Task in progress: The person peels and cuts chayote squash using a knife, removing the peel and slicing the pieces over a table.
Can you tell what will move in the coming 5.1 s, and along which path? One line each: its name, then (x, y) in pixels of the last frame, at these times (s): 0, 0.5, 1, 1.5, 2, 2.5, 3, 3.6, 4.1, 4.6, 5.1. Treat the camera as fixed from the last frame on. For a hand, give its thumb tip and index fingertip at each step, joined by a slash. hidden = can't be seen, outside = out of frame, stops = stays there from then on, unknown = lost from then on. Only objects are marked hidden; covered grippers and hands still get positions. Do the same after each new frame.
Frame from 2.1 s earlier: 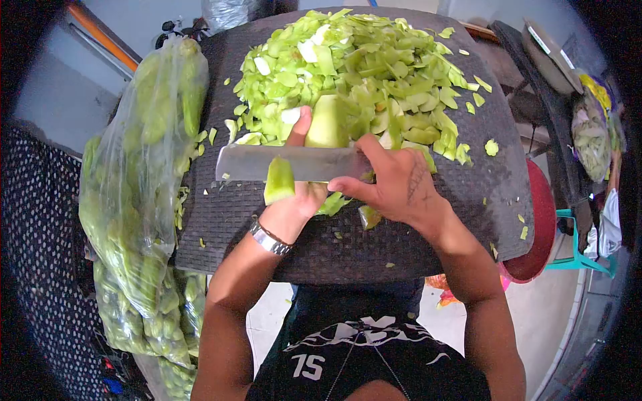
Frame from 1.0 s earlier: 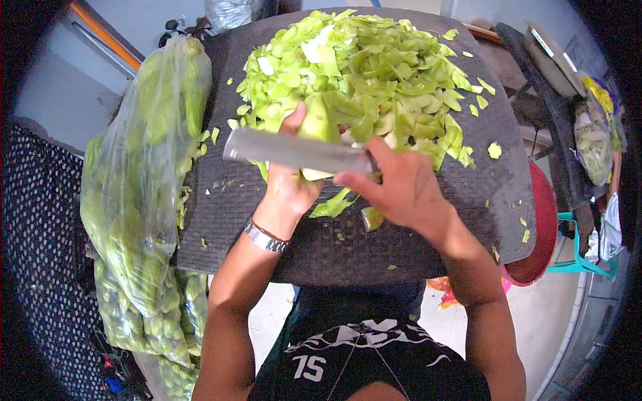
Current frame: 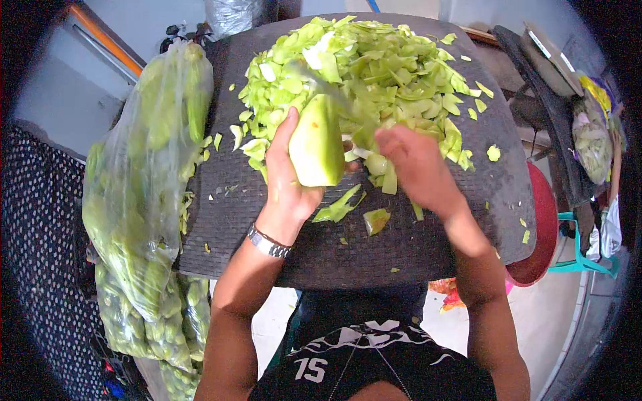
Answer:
wide-bladed kitchen knife: (346, 105) (350, 119) (332, 148) (393, 111) (307, 189) (328, 153) (309, 179) (343, 120) (308, 184) (376, 83) (312, 173)
peeled chayote squash: (316, 141) (337, 162) (331, 159) (320, 148) (313, 141) (311, 148) (318, 138) (310, 141) (315, 143) (304, 140) (318, 134)
left hand: (287, 112)/(326, 108) (312, 121)/(350, 129) (296, 119)/(333, 119) (289, 106)/(339, 114) (287, 111)/(323, 119) (287, 111)/(324, 115) (289, 117)/(324, 113) (276, 111)/(309, 106) (294, 119)/(324, 119) (281, 110)/(311, 105) (290, 117)/(318, 112)
right hand: (371, 145)/(387, 149) (373, 146)/(397, 135) (358, 170)/(383, 148) (412, 126)/(433, 132) (334, 208)/(358, 164) (356, 170)/(382, 150) (341, 197)/(359, 159) (368, 149)/(393, 147) (336, 200)/(361, 163) (400, 113)/(413, 123) (340, 191)/(365, 162)

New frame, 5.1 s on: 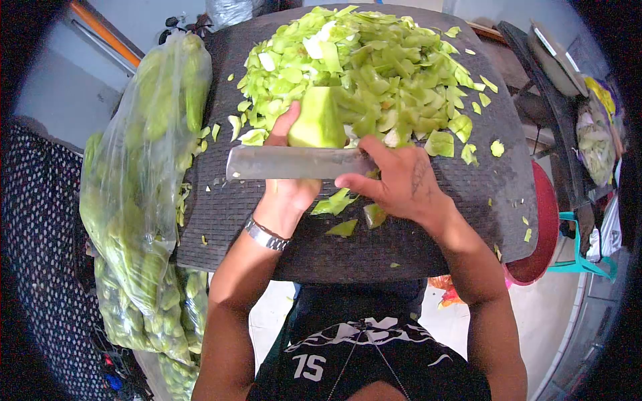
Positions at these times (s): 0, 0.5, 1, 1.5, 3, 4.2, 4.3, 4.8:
wide-bladed kitchen knife: (311, 163) (390, 79) (308, 168) (326, 136) (386, 161) (404, 177) (392, 187) (337, 244)
peeled chayote squash: (318, 124) (320, 133) (320, 129) (325, 136) (303, 174) (247, 246) (262, 236) (329, 221)
left hand: (289, 106)/(317, 101) (289, 100)/(331, 101) (297, 110)/(328, 105) (295, 110)/(331, 104) (259, 141)/(300, 138) (204, 223)/(247, 222) (223, 211)/(258, 211) (279, 186)/(324, 182)
right hand: (340, 183)/(366, 153) (408, 102)/(419, 126) (337, 191)/(366, 156) (358, 162)/(384, 142) (408, 180)/(362, 215) (421, 208)/(449, 199) (413, 224)/(426, 221) (359, 284)/(361, 250)

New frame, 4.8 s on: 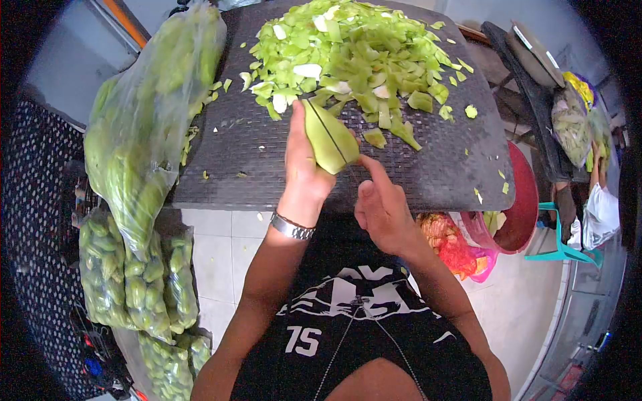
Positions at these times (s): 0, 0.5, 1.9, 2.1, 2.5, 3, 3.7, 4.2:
wide-bladed kitchen knife: (339, 150) (332, 141) (362, 150) (362, 156) (364, 151) (363, 140) (366, 142) (366, 146)
peeled chayote squash: (330, 138) (328, 140) (355, 149) (358, 152) (359, 150) (357, 142) (362, 144) (363, 145)
left hand: (293, 104)/(327, 108) (289, 106)/(321, 106) (338, 72)/(324, 48) (369, 116)/(364, 107) (368, 112)/(353, 116) (360, 102)/(353, 103) (364, 110)/(362, 103) (367, 109)/(364, 105)
right hand: (359, 181)/(358, 163) (351, 178)/(354, 154) (374, 176)/(390, 172) (379, 171)/(388, 168) (383, 161)/(392, 167) (403, 164)/(395, 151) (407, 162)/(402, 153) (408, 168)/(404, 157)

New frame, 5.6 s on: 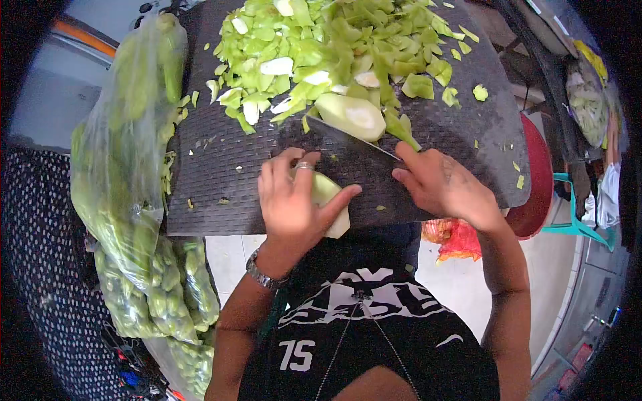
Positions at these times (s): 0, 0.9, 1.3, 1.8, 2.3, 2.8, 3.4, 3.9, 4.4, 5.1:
wide-bladed kitchen knife: (366, 143) (415, 22) (391, 17) (387, 10) (313, 59) (301, 79) (350, 19) (273, 95) (276, 68) (354, 38)
peeled chayote squash: (325, 200) (379, 178) (402, 176) (309, 49) (258, 49) (230, 53) (267, 58) (284, 62) (299, 61) (282, 65)
left hand: (349, 192)/(312, 153) (365, 193)/(358, 159) (380, 187)/(391, 161) (286, 30)/(332, 20) (217, 37)/(248, 18) (187, 45)/(219, 27) (235, 39)/(267, 29) (254, 52)/(292, 40) (268, 55)/(293, 45) (246, 49)/(280, 35)
right hand: (403, 172)/(408, 159) (405, 20)/(400, 31) (381, 35)/(376, 40) (391, 23)/(381, 28) (339, 91)/(329, 42) (333, 111)/(315, 65) (355, 61)/(356, 22) (282, 116)/(314, 43) (299, 94)/(316, 45) (365, 61)/(364, 71)

